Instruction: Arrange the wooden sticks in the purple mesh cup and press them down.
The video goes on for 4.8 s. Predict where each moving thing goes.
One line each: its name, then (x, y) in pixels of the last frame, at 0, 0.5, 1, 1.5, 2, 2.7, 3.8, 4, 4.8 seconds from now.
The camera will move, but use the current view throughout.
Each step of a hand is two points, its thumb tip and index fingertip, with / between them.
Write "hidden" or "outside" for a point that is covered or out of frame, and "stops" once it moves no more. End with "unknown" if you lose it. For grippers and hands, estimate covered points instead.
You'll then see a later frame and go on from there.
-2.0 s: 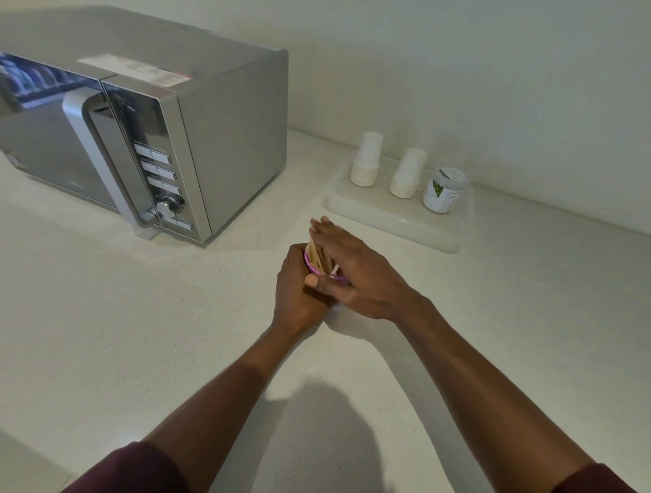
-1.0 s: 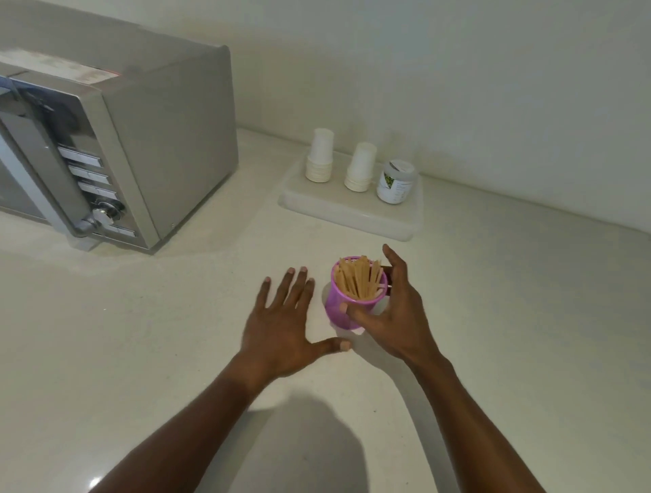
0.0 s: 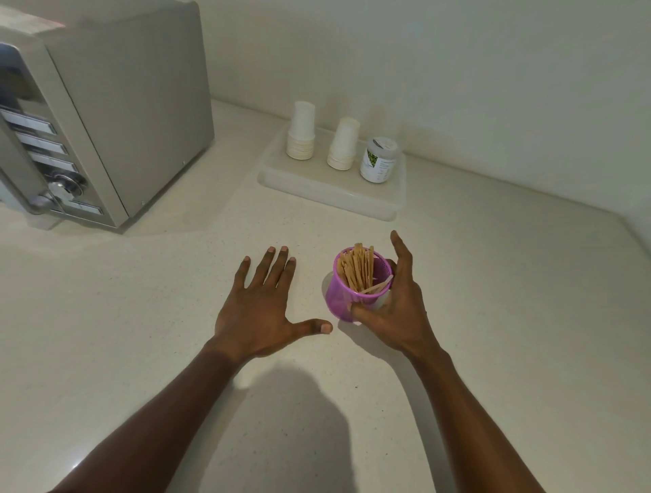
purple mesh cup: (357, 285) (362, 292) (342, 301) stops
bunch of wooden sticks: (358, 268) (360, 275) (355, 277) (355, 277) (355, 277) (355, 277) (355, 277) (343, 298) (358, 287)
right hand: (341, 306)/(386, 239) (347, 316)/(384, 247) (388, 283)/(387, 276) (403, 257)/(399, 258) (410, 239)/(387, 245) (374, 277)/(391, 224) (344, 326)/(375, 244) (321, 347)/(337, 263) (340, 311)/(382, 234)

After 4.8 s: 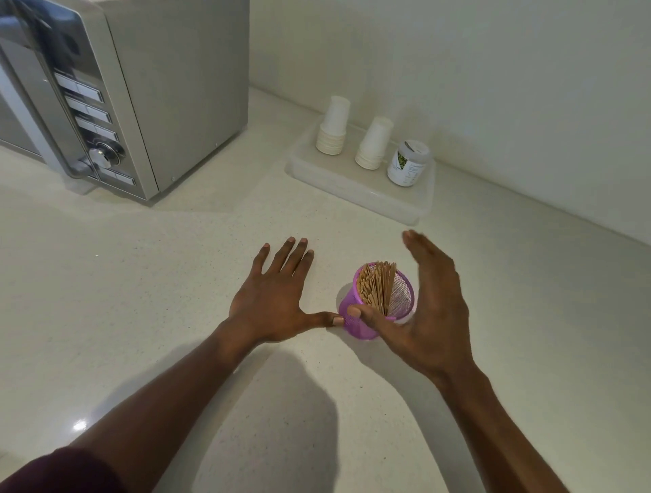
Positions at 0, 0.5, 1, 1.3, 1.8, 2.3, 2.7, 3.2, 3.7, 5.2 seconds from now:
purple mesh cup: (376, 302) (376, 300) (385, 309) (390, 309) stops
bunch of wooden sticks: (377, 287) (377, 294) (387, 303) stops
thin wooden stick: hidden hidden hidden (410, 310) (405, 310) (408, 315) (409, 314) (407, 309) (428, 311) hidden
right hand: (357, 308)/(407, 237) (351, 321)/(399, 242) (366, 334)/(406, 250) (382, 335)/(412, 275) (390, 323)/(409, 308) (419, 322)/(425, 317) (418, 322)/(428, 316) (417, 300)/(427, 297) (455, 300)/(458, 313) (395, 325)/(422, 279)

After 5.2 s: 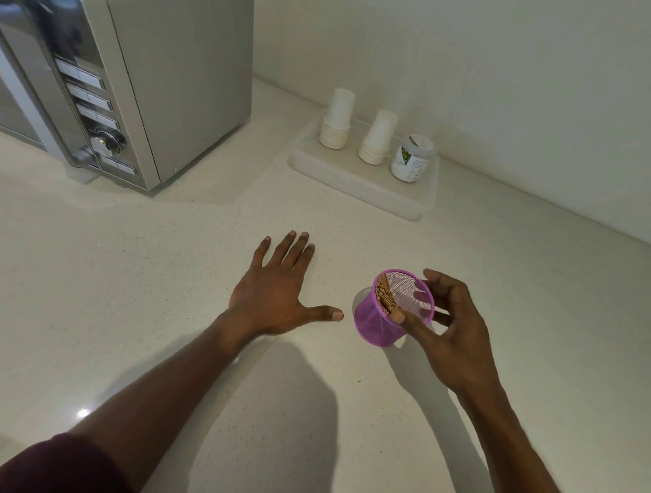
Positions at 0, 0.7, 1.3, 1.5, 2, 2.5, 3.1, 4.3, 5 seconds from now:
purple mesh cup: (393, 307) (396, 309) (394, 312) (382, 320) (382, 320) (382, 320) (400, 311) (406, 305) (416, 315)
bunch of wooden sticks: (387, 295) (400, 310) (402, 317) (393, 313) hidden hidden (402, 312) (415, 304) (424, 308)
left hand: (341, 312)/(311, 239) (339, 311)/(311, 240) (339, 311)/(311, 239) (339, 310)/(311, 239) (340, 310)/(312, 239) (339, 310)/(311, 240) (339, 310)/(312, 239) (399, 342)/(389, 282) (358, 351)/(345, 269)
right hand: (394, 320)/(423, 275) (377, 329)/(419, 266) (373, 339)/(421, 269) (351, 348)/(398, 262) (347, 356)/(380, 279) (357, 361)/(381, 276) (372, 328)/(432, 272) (382, 335)/(434, 273) (389, 335)/(446, 278)

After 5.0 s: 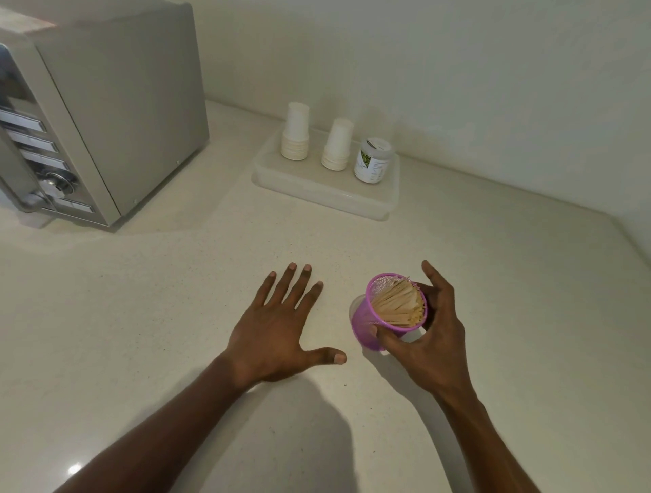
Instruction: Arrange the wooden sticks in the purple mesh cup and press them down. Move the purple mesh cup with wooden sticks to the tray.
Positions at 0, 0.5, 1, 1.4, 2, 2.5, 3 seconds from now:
purple mesh cup: (390, 311) (383, 304) (384, 285) (349, 181) (302, 145) (287, 153) (287, 153)
bunch of wooden sticks: (398, 303) (394, 298) (395, 283) (364, 177) (312, 140) (294, 149) (293, 148)
left hand: (341, 355)/(319, 276) (340, 356)/(320, 277) (293, 309)/(259, 246) (286, 283)/(235, 233) (279, 275)/(229, 234) stops
right hand: (368, 334)/(414, 271) (362, 329)/(408, 264) (368, 325)/(405, 254) (334, 204)/(367, 157) (289, 154)/(318, 121) (272, 163)/(303, 138) (280, 162)/(317, 130)

